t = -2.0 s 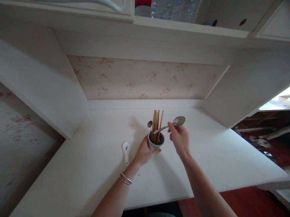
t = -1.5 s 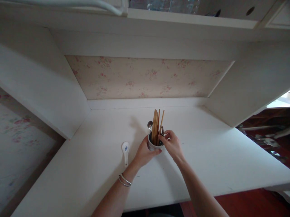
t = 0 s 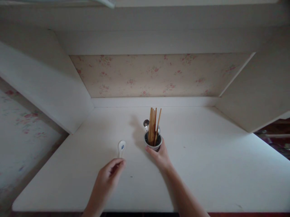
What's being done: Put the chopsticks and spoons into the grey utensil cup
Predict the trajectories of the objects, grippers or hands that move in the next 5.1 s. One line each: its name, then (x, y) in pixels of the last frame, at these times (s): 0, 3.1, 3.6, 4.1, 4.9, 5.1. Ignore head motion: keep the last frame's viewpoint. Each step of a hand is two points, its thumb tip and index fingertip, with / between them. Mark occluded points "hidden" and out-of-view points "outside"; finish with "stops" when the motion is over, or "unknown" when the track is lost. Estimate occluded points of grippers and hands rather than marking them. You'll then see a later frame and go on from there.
grey perforated utensil cup: (153, 142) hidden (195, 127) (194, 127) (191, 127) (191, 127)
large metal spoon: (158, 131) hidden (209, 121) (208, 121) stops
white ceramic soup spoon: (121, 149) hidden (197, 121) (196, 121) stops
bunch of wooden chopsticks and spoons: (153, 124) hidden (205, 112) stops
left hand: (125, 163)/(126, 163) (141, 145)/(142, 147) (142, 145)/(142, 148) stops

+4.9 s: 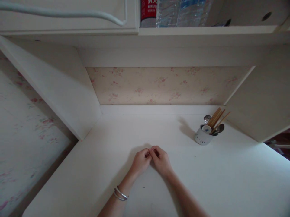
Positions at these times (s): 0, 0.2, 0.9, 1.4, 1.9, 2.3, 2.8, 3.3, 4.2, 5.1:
right hand: (151, 149)/(150, 151) (153, 150)/(152, 154) (152, 151)/(151, 154) (153, 151)/(151, 155) (152, 151)/(151, 154) (152, 152)/(151, 154) (152, 152)/(151, 155) (153, 152)/(151, 155) (152, 152)/(151, 155) (180, 156)/(183, 153)

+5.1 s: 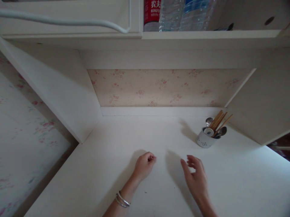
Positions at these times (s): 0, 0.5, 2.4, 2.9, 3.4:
grey perforated utensil cup: (206, 139) (207, 137) (149, 159) (150, 164) (150, 168)
white ceramic soup spoon: (209, 132) (208, 132) (141, 159) (135, 157) hidden
bunch of wooden chopsticks and spoons: (217, 122) (216, 123) (134, 148) (130, 149) hidden
left hand: (155, 158)/(155, 160) (153, 156)/(152, 152) (135, 142)/(137, 142) (132, 141)/(135, 143) unknown
right hand: (183, 160)/(186, 156) (198, 136)/(218, 133) (151, 168)/(149, 150) (146, 160)/(147, 160) (149, 156)/(146, 163)

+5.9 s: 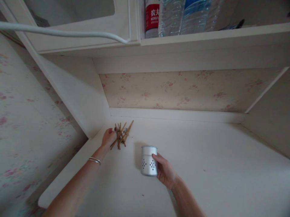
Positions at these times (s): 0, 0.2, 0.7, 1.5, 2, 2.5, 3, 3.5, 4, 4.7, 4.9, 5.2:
grey perforated utensil cup: (149, 161) (152, 157) (144, 131) (139, 124) stops
left hand: (115, 132)/(113, 129) (116, 137)/(115, 134) (132, 159)/(131, 161) (136, 156)/(134, 159) (159, 150)/(157, 158) (158, 150)/(154, 159) (159, 153)/(155, 160) stops
right hand: (152, 154)/(149, 153) (154, 155)/(152, 151) (139, 132)/(146, 125) (149, 139)/(151, 137) (156, 150)/(154, 157) (156, 152)/(153, 157) (157, 150)/(155, 153) stops

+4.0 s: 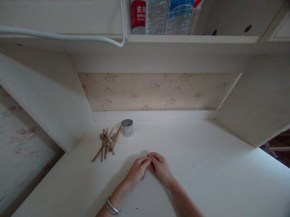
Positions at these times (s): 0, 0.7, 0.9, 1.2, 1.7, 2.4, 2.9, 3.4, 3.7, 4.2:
bunch of wooden chopsticks and spoons: (107, 142) (107, 142) (107, 142) (107, 142) (107, 142) (108, 146) (112, 161) (122, 172) stops
left hand: (151, 158)/(148, 166) (152, 158)/(148, 167) (152, 158)/(148, 167) (152, 158)/(148, 167) (121, 137)/(121, 140) (117, 141)/(114, 138) (124, 158)/(120, 155) (132, 171)/(129, 164) (130, 172)/(128, 163) (101, 188)/(104, 181)
right hand: (148, 155)/(147, 159) (149, 155)/(147, 158) (149, 155)/(147, 159) (149, 156)/(147, 159) (150, 152)/(148, 157) (151, 151)/(148, 154) (151, 151)/(149, 155) (150, 153)/(148, 157) (143, 145)/(142, 142) (130, 130)/(131, 129)

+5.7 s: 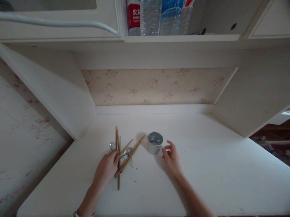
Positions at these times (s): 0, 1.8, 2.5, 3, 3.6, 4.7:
brown wooden chopstick: hidden (144, 114) (153, 127) (154, 128) (154, 129) (155, 131)
left hand: (118, 156)/(120, 154) (147, 117)/(145, 115) (154, 130)/(154, 131) (153, 132)/(153, 130) (158, 150)/(154, 138) (159, 155)/(155, 142)

